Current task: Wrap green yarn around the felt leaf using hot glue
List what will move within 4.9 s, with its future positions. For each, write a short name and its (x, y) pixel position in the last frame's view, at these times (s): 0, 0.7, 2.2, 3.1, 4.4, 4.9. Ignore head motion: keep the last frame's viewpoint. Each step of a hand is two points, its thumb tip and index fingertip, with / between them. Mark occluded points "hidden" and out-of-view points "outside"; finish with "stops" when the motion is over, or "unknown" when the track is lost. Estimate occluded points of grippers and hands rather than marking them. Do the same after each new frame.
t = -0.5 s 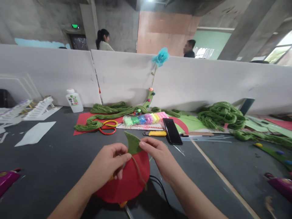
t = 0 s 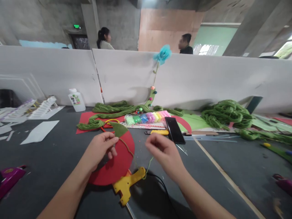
red crescent cutout with green yarn-wrapped tip: (120, 156) (104, 131) (125, 152) stops
yellow hot glue gun: (126, 184) (123, 188) (150, 152) (151, 156) stops
green yarn strand: (129, 150) (133, 147) (140, 167) (139, 167) stops
left hand: (120, 138)/(117, 141) (103, 127)/(99, 128) (126, 138)/(122, 142) stops
right hand: (144, 146)/(146, 149) (135, 199)/(122, 186) (141, 155)/(146, 160) (144, 157)/(148, 165) stops

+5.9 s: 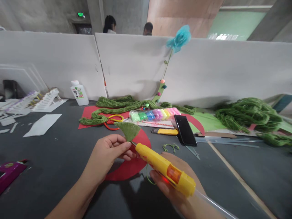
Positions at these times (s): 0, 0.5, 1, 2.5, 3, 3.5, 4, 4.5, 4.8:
red crescent cutout with green yarn-wrapped tip: (132, 157) (134, 157) (119, 142) (125, 153) (132, 159) (132, 153) (133, 154) (130, 164) (130, 166)
yellow hot glue gun: (166, 168) (166, 160) (155, 163) (150, 180) stops
green yarn strand: (150, 179) (147, 177) (136, 156) (128, 144) (133, 141) (140, 138) (142, 139) (141, 146) (141, 146)
left hand: (133, 141)/(129, 146) (132, 142)/(129, 146) (118, 129)/(115, 132) (125, 139)/(123, 144) (128, 141)/(125, 145) (125, 140)/(125, 146) (124, 142)/(125, 146) (125, 145)/(123, 155) (124, 146)/(123, 155)
right hand: (155, 165)/(158, 176) (155, 159)/(157, 167) (154, 173)/(152, 170) (129, 146)/(132, 148) (141, 142)/(141, 146) (143, 136)/(148, 141) (145, 137)/(146, 144) (145, 143)/(146, 151) (144, 144)/(144, 151)

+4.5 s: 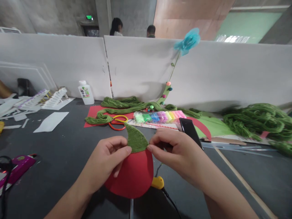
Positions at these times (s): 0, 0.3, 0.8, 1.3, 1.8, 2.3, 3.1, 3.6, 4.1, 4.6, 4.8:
red crescent cutout with green yarn-wrapped tip: (136, 165) (136, 167) (133, 172) (131, 172) (127, 171) (117, 155) (115, 151) (107, 147) (118, 155) stops
yellow hot glue gun: (156, 182) (156, 182) (156, 182) (156, 182) (156, 182) (156, 182) (134, 176) (139, 165) (165, 158) (165, 162) (163, 165)
green yarn strand: (147, 148) (147, 148) (145, 151) (141, 153) (139, 151) (132, 145) (136, 152) (126, 138) (140, 158) (138, 156) hidden
left hand: (131, 146)/(129, 156) (130, 147)/(129, 156) (133, 158)/(142, 150) (135, 156)/(140, 151) (134, 153)/(136, 152) (123, 138)/(122, 139) (118, 134)/(115, 137) (112, 129)/(109, 132) (122, 136)/(125, 131) stops
right hand: (152, 146)/(152, 154) (150, 146)/(150, 154) (149, 149)/(150, 158) (146, 152)/(147, 159) (144, 149)/(143, 155) (148, 155)/(145, 154) (147, 181)/(140, 173) (145, 185)/(140, 169) (156, 159)/(154, 162) (152, 160)/(154, 169) (149, 161)/(154, 171)

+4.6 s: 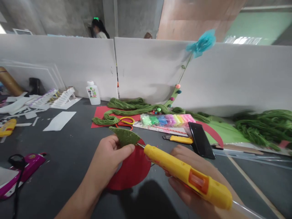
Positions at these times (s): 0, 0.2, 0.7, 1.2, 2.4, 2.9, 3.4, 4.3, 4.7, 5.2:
yellow hot glue gun: (187, 175) (184, 177) (182, 180) (179, 177) (180, 177) (179, 178) (181, 177) (181, 176) (181, 177) (181, 174)
right hand: (170, 170)/(173, 180) (165, 171)/(172, 182) (161, 169)/(173, 184) (162, 168)/(175, 181) (165, 171)/(176, 185) (166, 170)/(177, 184) (167, 169)/(178, 184) (168, 170)/(180, 185) (167, 170)/(179, 185) (168, 167)/(179, 182)

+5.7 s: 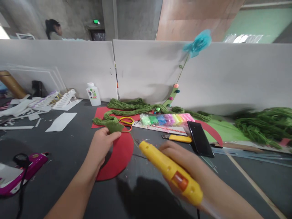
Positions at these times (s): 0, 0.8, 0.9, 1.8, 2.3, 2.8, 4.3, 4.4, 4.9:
red crescent cutout with green yarn-wrapped tip: (120, 149) (129, 169) (130, 167) (135, 179) (137, 182) (142, 185) (145, 174) stops
yellow hot glue gun: (171, 171) (148, 184) stops
green yarn strand: (138, 156) (138, 147) (137, 149) (152, 153) (152, 155) (153, 158) (146, 168) (143, 168) (145, 163)
left hand: (122, 132)/(118, 134) (132, 145)/(133, 140) (135, 147)/(137, 143) (142, 157)/(145, 153) (142, 158)/(144, 160) (145, 163)/(145, 162) (131, 157)/(147, 141) (132, 155)/(148, 141) (134, 152)/(148, 142)
right hand: (169, 174)/(162, 169) (144, 156)/(141, 137) (142, 153)/(139, 140) (154, 153)/(154, 156) (155, 154)/(154, 157) (153, 157)/(152, 159) (147, 170)/(148, 174) (148, 168)/(150, 174) (148, 161)/(149, 166)

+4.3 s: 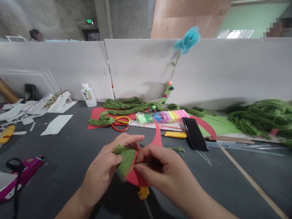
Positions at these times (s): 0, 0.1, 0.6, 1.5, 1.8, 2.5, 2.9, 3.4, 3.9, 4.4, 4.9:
red crescent cutout with green yarn-wrapped tip: (136, 169) (135, 170) (137, 170) (150, 158) (151, 159) (153, 160) (155, 158) (160, 161) (162, 167) (158, 163) (155, 162)
green yarn strand: (137, 164) (134, 164) (137, 159) (153, 147) (152, 147) (152, 148) (152, 147) (157, 147) (157, 151) (152, 148) (154, 150)
left hand: (123, 154)/(138, 138) (123, 152)/(139, 138) (125, 149)/(139, 139) (135, 152)/(133, 157) (137, 150)/(133, 149) (140, 151)/(133, 146) (141, 152)/(131, 144) (128, 136)/(124, 148) (143, 152)/(140, 151) (143, 154)/(139, 150) (145, 155)/(139, 155)
right hand: (138, 166)/(139, 170) (139, 164)/(141, 169) (140, 157)/(141, 162) (156, 146)/(159, 154) (155, 147)/(158, 154) (154, 148)/(156, 154) (155, 147)/(156, 151) (157, 146)/(162, 152) (158, 150)/(162, 156) (155, 148)/(155, 152) (155, 150)/(156, 153)

